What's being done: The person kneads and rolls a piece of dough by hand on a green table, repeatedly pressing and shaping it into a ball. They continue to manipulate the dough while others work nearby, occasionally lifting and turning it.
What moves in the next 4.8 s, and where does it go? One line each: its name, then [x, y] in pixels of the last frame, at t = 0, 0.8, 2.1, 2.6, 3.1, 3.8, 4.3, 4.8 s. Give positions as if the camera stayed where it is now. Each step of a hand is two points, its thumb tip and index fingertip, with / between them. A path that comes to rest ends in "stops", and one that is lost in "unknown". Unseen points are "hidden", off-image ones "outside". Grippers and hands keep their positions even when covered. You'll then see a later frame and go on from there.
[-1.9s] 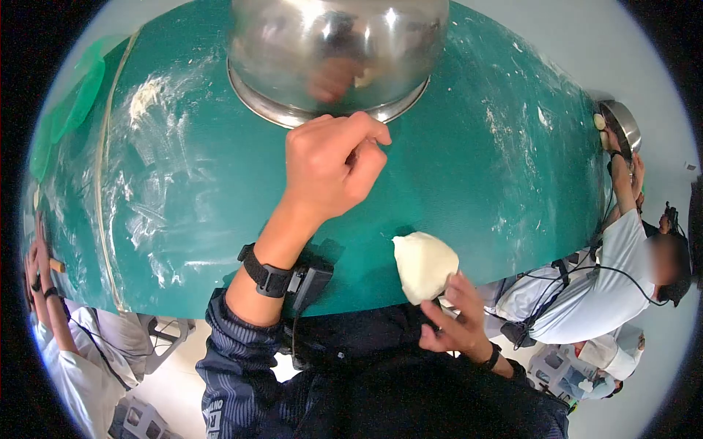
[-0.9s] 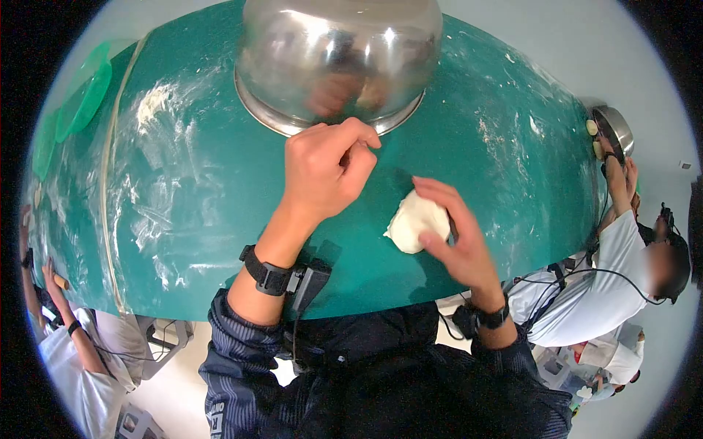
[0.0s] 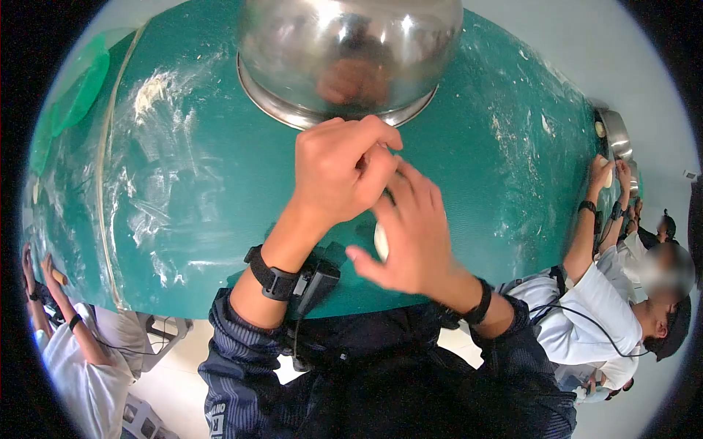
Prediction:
pale dough ball: [391, 240] [438, 233] [385, 220] [372, 227] [343, 234] [368, 233] [387, 214] [449, 254]
left hand: [383, 145]/[387, 146] [447, 249]/[473, 206] [416, 240]/[388, 160] [407, 252]/[374, 191] [284, 309]/[280, 294] [261, 281]/[258, 260] stops
right hand: [355, 245]/[360, 190] [567, 199]/[519, 144] [427, 135]/[417, 154] [399, 200]/[391, 182] [348, 269]/[319, 243] [377, 265]/[361, 231] [339, 256]/[338, 238] [434, 270]/[451, 234]

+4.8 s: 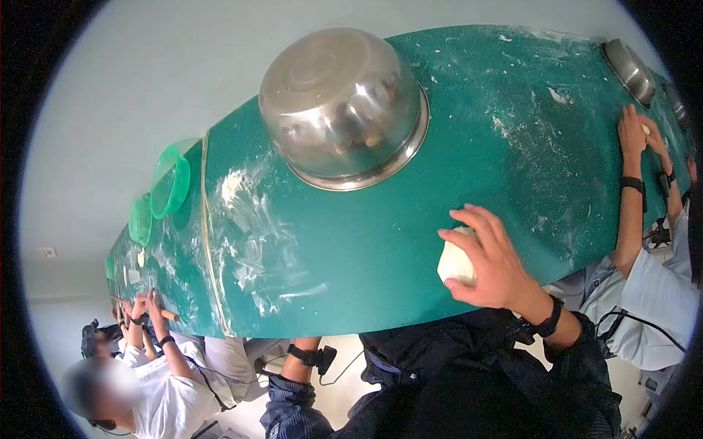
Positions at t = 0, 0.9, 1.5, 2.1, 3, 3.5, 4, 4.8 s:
pale dough ball: [459, 258] [423, 262] [443, 264] [401, 273] [388, 280] [396, 279] [390, 234] [401, 255]
left hand: [340, 312]/[336, 296] [382, 352]/[379, 341] [450, 275]/[451, 235] [439, 300]/[399, 255] [398, 306]/[377, 283] [444, 302]/[407, 254] [417, 227]/[411, 204] [386, 274]/[358, 250]
right hand: [455, 275]/[449, 239] [419, 282]/[392, 247] [404, 181]/[406, 186] [405, 178]/[404, 182] [409, 178]/[412, 179] [404, 176]/[405, 178] [398, 179]/[414, 181] [403, 187]/[416, 184]

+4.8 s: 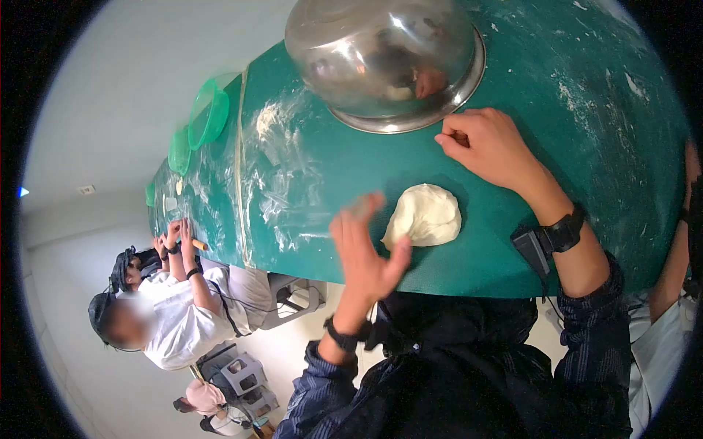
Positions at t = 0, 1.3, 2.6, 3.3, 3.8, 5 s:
pale dough ball: [424, 216] [395, 246] [392, 269] [401, 214] [402, 261] [418, 245]
left hand: [403, 235]/[378, 201] [397, 260]/[368, 214] [411, 301]/[380, 259] [394, 176]/[388, 143] [408, 290]/[386, 261] [466, 282]/[452, 225]
right hand: [442, 139]/[458, 139] [448, 118]/[461, 129] [448, 124]/[460, 130] [448, 128]/[459, 131] stops

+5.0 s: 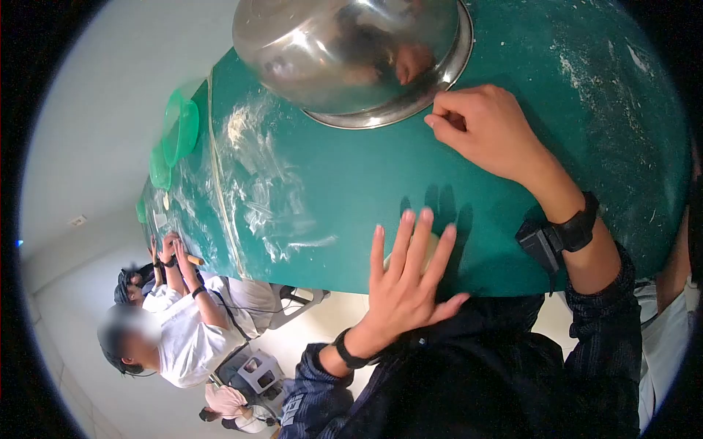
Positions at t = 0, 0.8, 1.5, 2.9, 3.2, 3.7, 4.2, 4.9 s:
pale dough ball: [413, 255] [380, 242] [390, 244] [390, 248] [372, 209] [420, 285] [456, 220] [366, 267]
left hand: [468, 289]/[449, 230] [402, 251]/[399, 227] [448, 294]/[444, 245] [446, 266]/[429, 225] [357, 178]/[338, 147] [437, 298]/[428, 281] [458, 169]/[421, 137] [370, 292]/[349, 268]

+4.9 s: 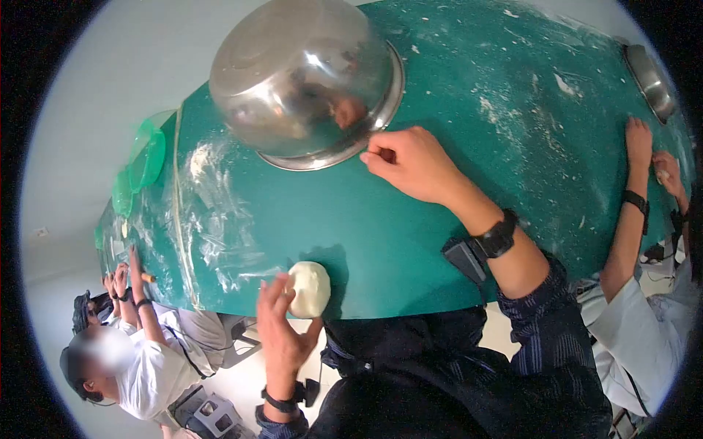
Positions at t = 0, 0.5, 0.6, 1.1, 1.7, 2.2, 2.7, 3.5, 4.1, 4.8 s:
pale dough ball: [308, 290] [314, 260] [320, 246] [320, 246] [325, 262] [329, 275] [339, 271] [309, 267] [295, 218] [331, 262]
left hand: [313, 314]/[293, 289] [366, 275]/[324, 220] [361, 245]/[321, 188] [327, 266]/[298, 242] [412, 239]/[392, 188] [353, 290]/[324, 263] [408, 298]/[365, 242] [326, 279]/[299, 252] [324, 214]/[274, 169] [356, 268]/[346, 232]

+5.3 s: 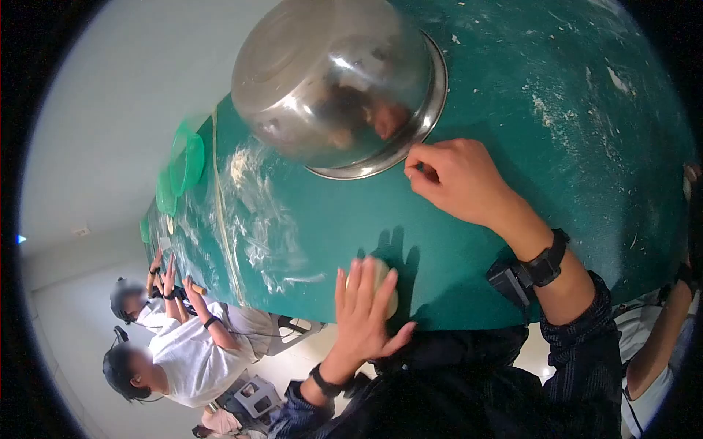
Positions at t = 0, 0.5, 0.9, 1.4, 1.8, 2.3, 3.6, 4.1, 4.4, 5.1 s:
pale dough ball: [372, 289] [390, 240] [351, 293] [363, 276] [362, 243] [363, 297] [356, 283] [339, 289] [355, 249] [374, 265]
left hand: [413, 322]/[392, 274] [420, 228]/[382, 193] [356, 319]/[336, 288] [407, 300]/[378, 232] [364, 221]/[337, 197] [383, 305]/[356, 264] [378, 294]/[360, 281] [379, 334]/[361, 290] [410, 278]/[409, 213] [374, 288]/[345, 268]

